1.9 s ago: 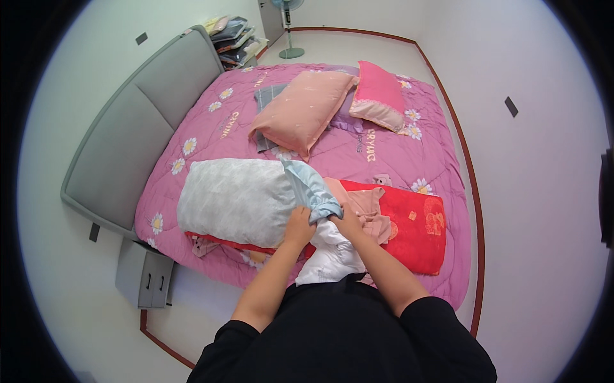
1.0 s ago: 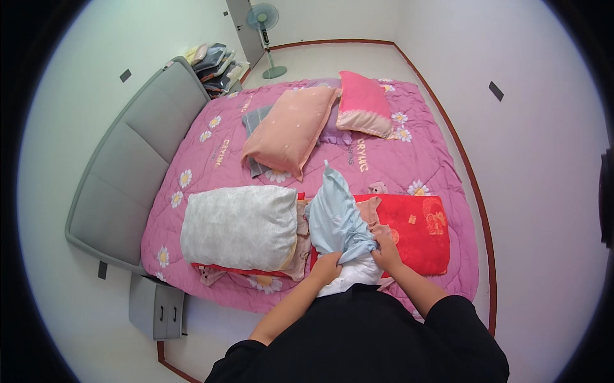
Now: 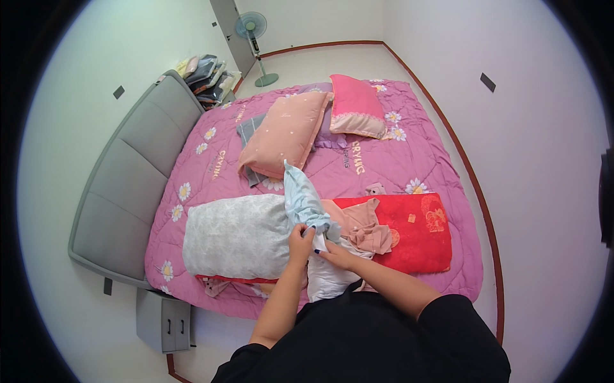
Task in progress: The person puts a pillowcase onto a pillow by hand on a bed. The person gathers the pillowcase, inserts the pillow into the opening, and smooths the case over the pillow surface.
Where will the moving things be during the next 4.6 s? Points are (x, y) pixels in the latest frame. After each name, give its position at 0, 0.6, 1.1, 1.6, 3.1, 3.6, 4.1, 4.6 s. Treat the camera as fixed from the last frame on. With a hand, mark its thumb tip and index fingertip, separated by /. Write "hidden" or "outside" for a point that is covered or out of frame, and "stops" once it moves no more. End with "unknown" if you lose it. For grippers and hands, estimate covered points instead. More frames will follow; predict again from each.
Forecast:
light blue satin pillowcase: (305, 203) (305, 214) (313, 220) (313, 220) (310, 222) (306, 217) (322, 191) (322, 195)
white satin pillow: (331, 267) (333, 273) (331, 278) (335, 276) (333, 277) (332, 271) (332, 254) (336, 255)
left hand: (312, 231)/(308, 229) (329, 256)/(321, 255) (324, 264)/(323, 261) (330, 271)/(328, 271) (319, 268)/(314, 261) (310, 263)/(307, 253) (302, 247)/(301, 246) (335, 256)/(317, 225)
right hand: (319, 253)/(315, 241) (337, 240)/(338, 232) (345, 270)/(341, 268) (339, 262)/(336, 248) (334, 271)/(339, 253) (333, 245)/(335, 242) (347, 208)/(348, 204) (345, 215)/(345, 213)

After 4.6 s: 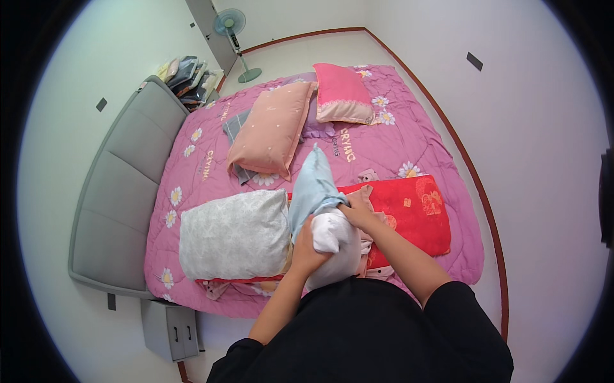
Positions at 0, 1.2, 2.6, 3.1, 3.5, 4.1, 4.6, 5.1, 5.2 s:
light blue satin pillowcase: (314, 187) (294, 192) (297, 194) (286, 198) (284, 197) (289, 201) (292, 199) (284, 199) (282, 197)
white satin pillow: (334, 247) (309, 257) (310, 255) (305, 256) (304, 259) (304, 257) (304, 252) (305, 250) (305, 247)
left hand: (333, 248)/(311, 218) (274, 250)/(273, 244) (267, 250)/(266, 247) (259, 256)/(260, 253) (264, 259)/(263, 257) (270, 258)/(268, 255) (269, 255)/(267, 253) stops
right hand: (339, 205)/(339, 202) (316, 225)/(315, 205) (335, 218)/(332, 216) (319, 202)/(323, 198) (315, 221)/(319, 209) (332, 218)/(329, 211) (344, 225)/(341, 221) (334, 207)/(324, 202) (326, 197)/(318, 193)

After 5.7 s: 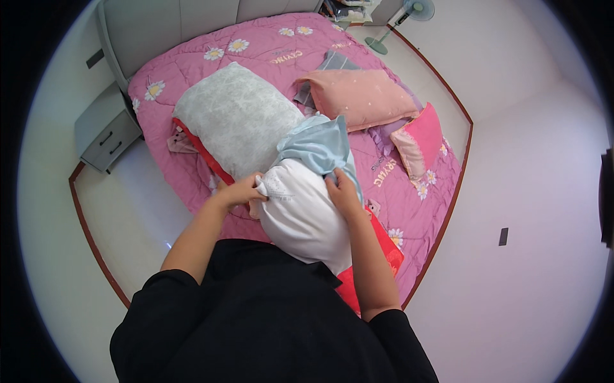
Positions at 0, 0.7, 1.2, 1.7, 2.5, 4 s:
light blue satin pillowcase: (320, 146) (320, 158) (326, 161) (330, 160) (343, 156) (355, 178)
white satin pillow: (303, 211) (298, 226) (306, 228) (304, 227) (322, 219) (313, 230)
left hand: (269, 194)/(274, 178) (305, 197)/(303, 196) (309, 201)/(308, 197) (325, 184)/(337, 171) (314, 168)/(312, 167) (318, 195)/(317, 184)
right hand: (326, 179)/(330, 179) (323, 198)/(325, 192) (352, 207)/(354, 200) (338, 205)/(334, 198) (363, 210)/(358, 201) (366, 195)/(363, 178)

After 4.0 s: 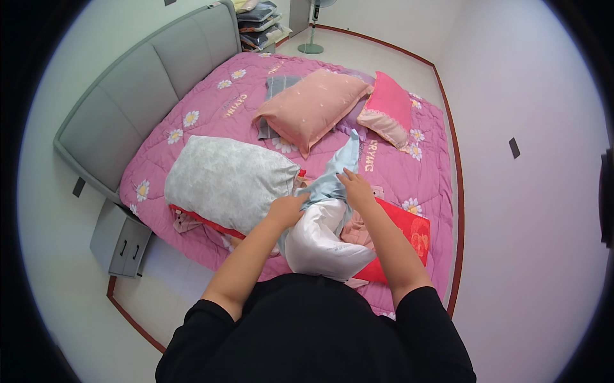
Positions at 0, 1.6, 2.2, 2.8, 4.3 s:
light blue satin pillowcase: (332, 177) (319, 190) (281, 191) (255, 206) (254, 211)
white satin pillow: (319, 240) (319, 255) (296, 241) (300, 233) (293, 249)
left hand: (307, 209)/(302, 201) (302, 227)/(294, 227) (252, 241)/(245, 235) (273, 244)/(267, 243) (269, 237)/(261, 237)
right hand: (351, 187)/(339, 174) (307, 231)/(311, 223) (299, 189)/(299, 192) (292, 187)/(284, 188) (294, 228)/(273, 213)

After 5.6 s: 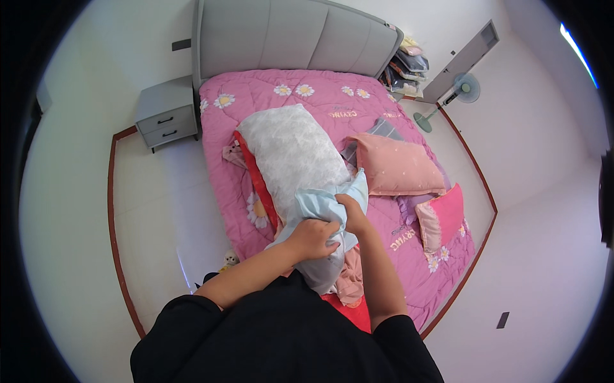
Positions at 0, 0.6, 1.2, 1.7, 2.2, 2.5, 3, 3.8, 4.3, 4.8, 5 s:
light blue satin pillowcase: (328, 206) (392, 220) (381, 260) (377, 262) (371, 261) (374, 264) (375, 265) (369, 267) (374, 261) stops
white satin pillow: (321, 260) (354, 219) (345, 257) (345, 257) (339, 264) (339, 265) (338, 264) (347, 270) (352, 264) stops
left hand: (337, 245)/(333, 232) (337, 220)/(338, 191) (360, 264)/(371, 246) (358, 269)/(365, 258) (353, 262)/(359, 257) (354, 264)/(359, 260) (350, 260)/(351, 257) (341, 257)/(351, 253) (346, 250)/(350, 244) (346, 246)/(359, 244) (341, 232)/(350, 231)
right hand: (332, 217)/(331, 200) (404, 240)/(398, 236) (382, 284)/(384, 278) (365, 293)/(387, 284) (355, 286)/(365, 283) (357, 286)/(362, 284) (351, 277)/(362, 273) (369, 270)/(374, 266) (358, 262)/(367, 256) (381, 268)/(385, 265) (367, 261)/(375, 256)

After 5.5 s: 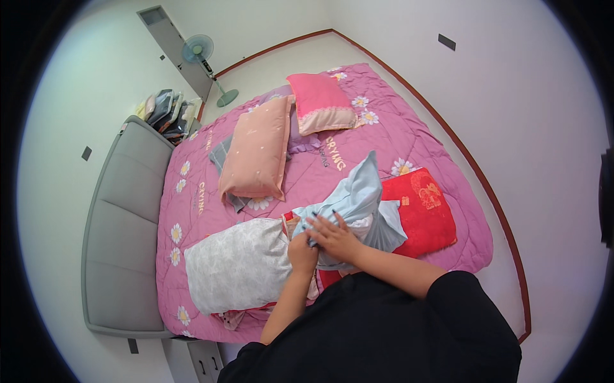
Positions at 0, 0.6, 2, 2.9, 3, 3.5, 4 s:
light blue satin pillowcase: (351, 213) (349, 213) (337, 223) (348, 228) (348, 233) stops
white satin pillow: (349, 234) (347, 240) (341, 241) (353, 243) (354, 247) stops
left hand: (312, 240)/(308, 240) (325, 242)/(321, 233) (310, 254)/(307, 246) (347, 259)/(347, 252) (346, 263)/(345, 256) (340, 255)/(343, 252) (336, 248)/(335, 245)
right hand: (321, 243)/(310, 233) (336, 209)/(332, 201) (358, 221)/(361, 211) (361, 231)/(348, 207) (364, 232)/(351, 208) (367, 231)/(354, 218) (381, 219)/(377, 214)

